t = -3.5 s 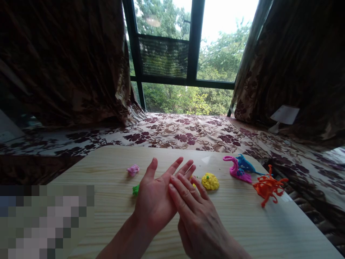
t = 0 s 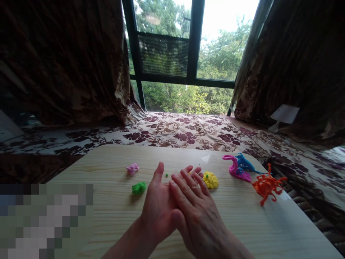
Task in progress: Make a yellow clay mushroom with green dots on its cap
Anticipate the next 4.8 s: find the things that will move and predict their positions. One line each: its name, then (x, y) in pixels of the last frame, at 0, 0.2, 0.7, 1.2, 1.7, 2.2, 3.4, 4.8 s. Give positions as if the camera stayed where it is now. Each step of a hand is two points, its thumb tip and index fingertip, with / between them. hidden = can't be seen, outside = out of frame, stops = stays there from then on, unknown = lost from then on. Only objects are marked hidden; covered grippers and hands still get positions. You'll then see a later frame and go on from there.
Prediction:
left hand: (168, 167)/(189, 165) (152, 159)/(177, 155) (156, 160)/(178, 155) (161, 162)/(183, 158) (173, 168)/(191, 165) (177, 169)/(196, 168) (191, 183)/(195, 188) (193, 186)/(193, 193)
right hand: (173, 214)/(170, 184) (171, 223)/(162, 194) (172, 221)/(163, 192) (174, 215)/(167, 187) (175, 212)/(169, 185) (181, 206)/(174, 183) (196, 188)/(192, 187) (197, 190)/(192, 191)

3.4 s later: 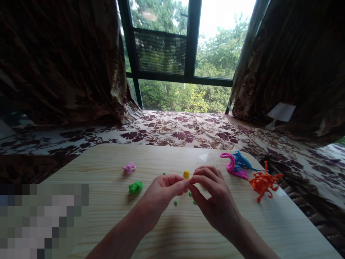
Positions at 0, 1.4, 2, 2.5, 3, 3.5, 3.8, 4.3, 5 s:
left hand: (188, 182)/(192, 187) (190, 184)/(190, 191) (189, 181)/(194, 181) (187, 179)/(190, 186) (186, 178)/(189, 184) (181, 172)/(183, 183) (183, 176)/(189, 171) (186, 180)/(189, 179) (183, 175)/(186, 174)
right hand: (193, 186)/(189, 186) (195, 189)/(190, 189) (195, 180)/(193, 179) (197, 180)/(194, 179) (197, 179)/(193, 181) (196, 179)/(194, 187) (193, 183)/(189, 178) (194, 182)/(191, 183) (198, 178)/(194, 181)

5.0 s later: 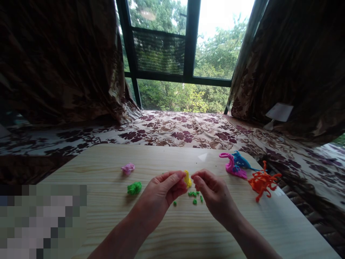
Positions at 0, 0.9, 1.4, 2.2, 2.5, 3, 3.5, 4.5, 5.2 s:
small green clay ball: (195, 202) (194, 202) (194, 202) (195, 184) hidden hidden hidden hidden hidden
left hand: (182, 175)/(185, 174) (164, 184)/(167, 182) (167, 181)/(169, 180) (191, 191)/(194, 195) (193, 187)/(195, 180) (183, 175)/(177, 191) (183, 177)/(187, 173) (186, 179)/(187, 176) (183, 177)/(188, 180)
right hand: (197, 179)/(193, 182) (195, 201)/(185, 202) (199, 204)/(196, 205) (198, 185)/(194, 189) (200, 178)/(201, 191) (202, 177)/(204, 190) (196, 181)/(196, 187) (198, 179)/(193, 180) (199, 178)/(198, 188)

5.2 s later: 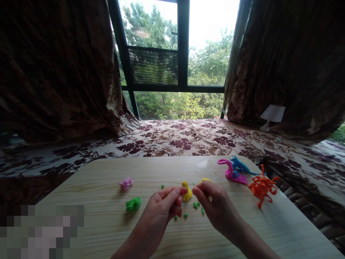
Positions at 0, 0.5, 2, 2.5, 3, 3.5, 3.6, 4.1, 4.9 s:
small green clay piece: (195, 206) (195, 206) (195, 206) (195, 206) (195, 206) (195, 205) (193, 198) hidden hidden
left hand: (181, 189)/(187, 192) (177, 184)/(171, 207) (182, 189)/(186, 195) (162, 201)/(165, 206) (163, 196)/(170, 194) (187, 208)/(192, 214) (189, 203)/(192, 213) (185, 195)/(192, 204) (181, 191)/(186, 198)
right hand: (197, 189)/(197, 199) (198, 188)/(198, 197) (196, 190)/(195, 200) (197, 212)/(190, 211) (200, 201)/(191, 202) (197, 204)/(195, 207) (196, 199)/(193, 202) (195, 196)/(187, 199) (203, 202)/(201, 207)

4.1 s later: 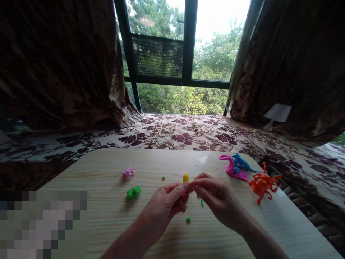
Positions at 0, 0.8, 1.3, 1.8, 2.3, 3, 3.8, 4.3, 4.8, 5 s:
small green clay piece: hidden hidden hidden (180, 182) hidden hidden (186, 185) (189, 187) stops
left hand: (187, 186)/(193, 195) (183, 183)/(188, 190) (178, 177)/(177, 194) (182, 181)/(187, 182) (183, 181)/(183, 191) (183, 183)/(186, 181) (186, 187)/(189, 182) (188, 188)/(192, 187) (190, 188)/(194, 188) (190, 188)/(192, 192)
right hand: (197, 188)/(189, 190) (204, 195)/(201, 199) (192, 189)/(195, 199) (191, 194)/(188, 194) (196, 182)/(202, 197) (194, 185)/(190, 188) (194, 189)/(192, 182) (195, 191)/(187, 186) (194, 192)/(188, 190) (195, 193)/(186, 191)

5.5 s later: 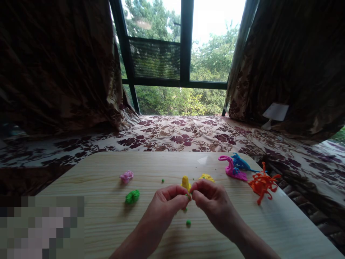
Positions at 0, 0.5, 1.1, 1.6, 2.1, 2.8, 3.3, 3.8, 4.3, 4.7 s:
left hand: (189, 197)/(191, 200) (190, 189)/(190, 199) (184, 185)/(188, 186) (181, 181)/(181, 192) (182, 184)/(182, 194) (187, 190)/(188, 198) (184, 185)/(184, 203) (186, 188)/(190, 189) (184, 187)/(190, 197) (173, 185)/(174, 184)
right hand: (193, 193)/(190, 196) (192, 192)/(189, 195) (192, 189)/(189, 192) (196, 185)/(194, 196) (195, 185)/(195, 198) (189, 195)/(183, 192) (194, 188)/(196, 202) (194, 187)/(192, 196) (193, 188)/(191, 196) (195, 200)/(194, 206)

